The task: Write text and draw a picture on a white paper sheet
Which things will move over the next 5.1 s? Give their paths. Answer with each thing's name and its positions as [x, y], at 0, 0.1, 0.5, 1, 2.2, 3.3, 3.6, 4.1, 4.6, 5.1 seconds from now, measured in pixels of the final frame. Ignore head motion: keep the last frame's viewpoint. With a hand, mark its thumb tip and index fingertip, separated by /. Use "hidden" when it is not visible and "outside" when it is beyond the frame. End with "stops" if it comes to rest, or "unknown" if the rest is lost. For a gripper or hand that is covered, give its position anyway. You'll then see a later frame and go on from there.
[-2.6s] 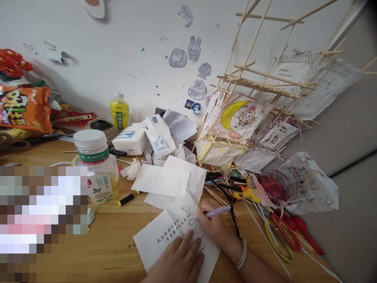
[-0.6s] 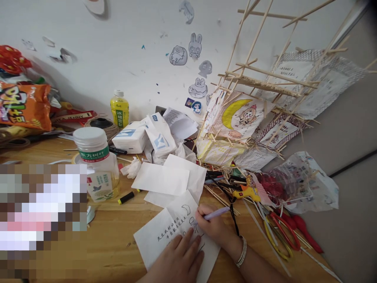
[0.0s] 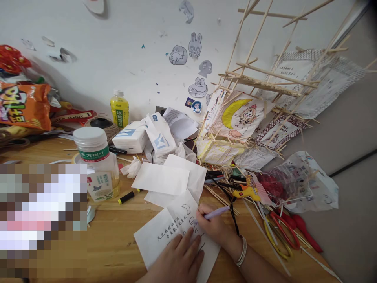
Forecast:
light purple pen: [215, 213] [215, 213] [216, 212] [215, 211] [215, 208] [217, 212] [222, 207] [216, 212] stops
right hand: [198, 212]/[203, 221] [198, 211]/[203, 221] [199, 210]/[203, 219] [199, 210]/[203, 219] [200, 207]/[204, 216] [199, 208]/[203, 218] [203, 202]/[207, 214] [197, 210]/[202, 219] stops

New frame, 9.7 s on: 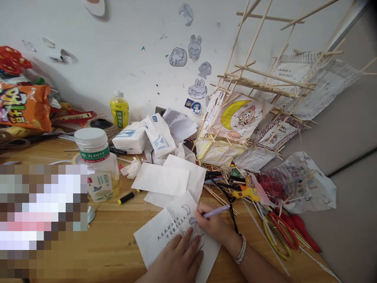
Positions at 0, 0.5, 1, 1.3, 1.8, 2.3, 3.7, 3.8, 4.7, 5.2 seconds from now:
light purple pen: [214, 212] [215, 210] [223, 204] [215, 210] [229, 207] [232, 201] [230, 197] [229, 197] [227, 196] [227, 203]
white paper sheet with text and drawing: [178, 244] [178, 244] [178, 244] [184, 234] [197, 220] [197, 216] [200, 209] [200, 209] [201, 230] [200, 237]
left hand: [199, 270]/[203, 254] [198, 270]/[204, 254] [189, 263]/[203, 252] [190, 268]/[206, 263] [173, 202]/[175, 185] [178, 195]/[170, 184] [176, 193]/[168, 192] [177, 194]/[170, 192] [178, 203]/[169, 211] [170, 214]/[168, 214]
right hand: [195, 212]/[201, 221] [198, 210]/[202, 218] [208, 193]/[206, 196] [202, 197]/[198, 196] [219, 188]/[215, 185] [220, 188]/[219, 183] [219, 188]/[219, 180] [219, 188]/[219, 180] [220, 187]/[218, 182] [209, 194]/[206, 196]

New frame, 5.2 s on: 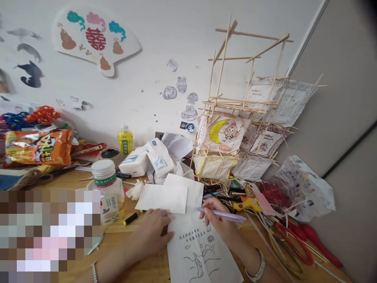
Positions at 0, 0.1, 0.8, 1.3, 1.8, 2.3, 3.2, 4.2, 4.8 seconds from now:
light purple pen: [223, 215] [216, 216] [195, 219] [195, 220] stops
white paper sheet with text and drawing: [200, 253] [200, 254] [194, 262] stops
right hand: [205, 208]/[203, 210] [198, 212]/[197, 214] [180, 218]/[187, 229] [179, 221]/[187, 232] [181, 221]/[187, 232] [181, 222]/[187, 231] [182, 223]/[188, 231] [181, 226]/[187, 233] [183, 223]/[189, 231]

